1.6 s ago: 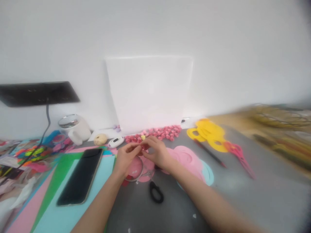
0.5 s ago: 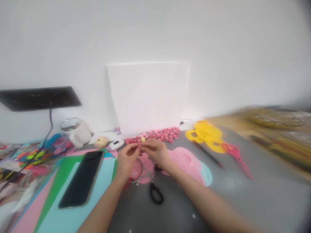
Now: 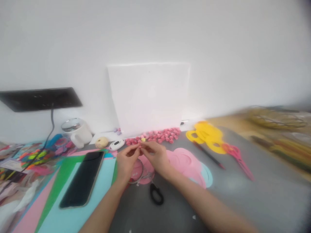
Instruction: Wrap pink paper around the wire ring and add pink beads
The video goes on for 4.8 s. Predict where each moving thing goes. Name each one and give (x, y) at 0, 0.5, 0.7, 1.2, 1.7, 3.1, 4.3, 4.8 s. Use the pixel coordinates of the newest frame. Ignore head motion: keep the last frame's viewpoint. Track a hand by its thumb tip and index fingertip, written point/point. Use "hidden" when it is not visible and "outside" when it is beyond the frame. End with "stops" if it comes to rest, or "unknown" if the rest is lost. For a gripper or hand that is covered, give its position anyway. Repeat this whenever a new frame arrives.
black-handled scissors: (154, 186) (154, 186) (154, 186) (154, 186) (157, 188) (157, 189) (161, 173) (163, 177)
thin tape roll ring: (135, 172) (135, 172) (135, 172) (135, 172) (130, 172) (141, 170) (140, 167) (142, 167)
left hand: (140, 149)/(140, 145) (137, 147)/(138, 143) (135, 148)/(136, 142) (141, 152)/(146, 148) (135, 180)/(140, 177) (142, 179)/(140, 174) (137, 173)/(137, 172) (138, 173)/(138, 174)
right hand: (143, 148)/(139, 145) (144, 149)/(139, 147) (150, 162)/(145, 163) (150, 170)/(145, 171) (162, 190)/(157, 181) (161, 183)/(148, 177) (167, 173)/(155, 165) (170, 172)/(156, 165)

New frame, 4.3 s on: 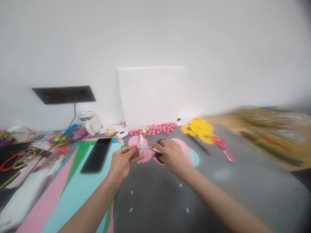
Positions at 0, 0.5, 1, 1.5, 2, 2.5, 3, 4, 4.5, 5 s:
black-handled scissors: (155, 150) (156, 150) (157, 150) (157, 151) (161, 155) (157, 151) stops
thin tape roll ring: (140, 145) (141, 146) (142, 145) (142, 146) (134, 150) stops
left hand: (138, 148)/(138, 148) (138, 149)/(138, 149) (139, 149)/(139, 148) (140, 148)/(140, 148) (134, 152)/(134, 150) (142, 136)/(143, 135) (142, 134)/(142, 132) (145, 138)/(147, 137) stops
right hand: (160, 152)/(152, 146) (162, 148)/(152, 144) (161, 150)/(153, 145) (163, 153)/(155, 151) (166, 157)/(159, 152) (153, 153)/(153, 156) (151, 154)/(149, 156) (148, 138)/(148, 141) stops

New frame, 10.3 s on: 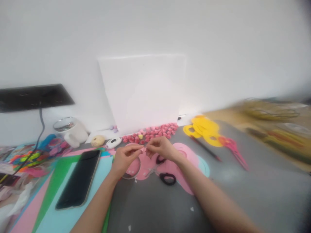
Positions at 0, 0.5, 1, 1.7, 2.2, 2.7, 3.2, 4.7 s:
small rolled pink paper rose: (142, 150) (137, 145) (140, 147) (140, 148) (142, 150) (142, 147) (142, 148) (160, 139)
left hand: (141, 151)/(143, 147) (136, 145)/(136, 141) (139, 147)/(140, 143) (140, 147)/(138, 145) (142, 151)/(141, 148) (141, 147)/(142, 144) (142, 147)/(142, 144) (129, 152)/(137, 146)
right hand: (146, 145)/(147, 150) (147, 160)/(150, 163) (147, 145)/(144, 147) (144, 148)/(142, 150) (143, 150)/(145, 147) (142, 148)/(141, 145) (144, 146)/(142, 146) (161, 142)/(162, 139)

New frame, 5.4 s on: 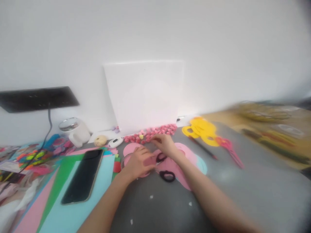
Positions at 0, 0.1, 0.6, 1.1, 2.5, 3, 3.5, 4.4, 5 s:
black-handled scissors: (160, 168) (160, 168) (160, 168) (160, 168) (160, 168) (160, 168) (160, 168) (161, 170) (176, 161)
pink paper spiral: (183, 176) (183, 176) (193, 181) (187, 182) (148, 150) (148, 150) (149, 154) (144, 161) (143, 164)
left hand: (157, 167)/(156, 159) (159, 172)/(157, 162) (153, 157)/(154, 156) (162, 161)/(163, 151) (138, 145)/(142, 151) (140, 146)/(141, 146) unknown
right hand: (154, 142)/(150, 141) (157, 139)/(153, 139) (196, 175)/(191, 165) (186, 165)/(188, 166) (151, 146)/(155, 149) (154, 143)/(150, 140) (153, 145)/(150, 144) (167, 171)/(160, 166) (179, 164)/(166, 155)

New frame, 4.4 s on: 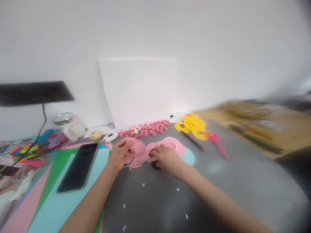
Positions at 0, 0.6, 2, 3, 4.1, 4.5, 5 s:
black-handled scissors: (153, 162) (166, 152) (160, 153) (157, 170) stops
left hand: (134, 141)/(133, 144) (133, 140)/(133, 144) (137, 145)/(136, 148) (137, 142)/(138, 148) (136, 141)/(134, 144) stops
right hand: (158, 162)/(152, 158) (168, 155)/(157, 148) (164, 158)/(155, 153) (139, 141)/(140, 145) (137, 141)/(135, 141) stops

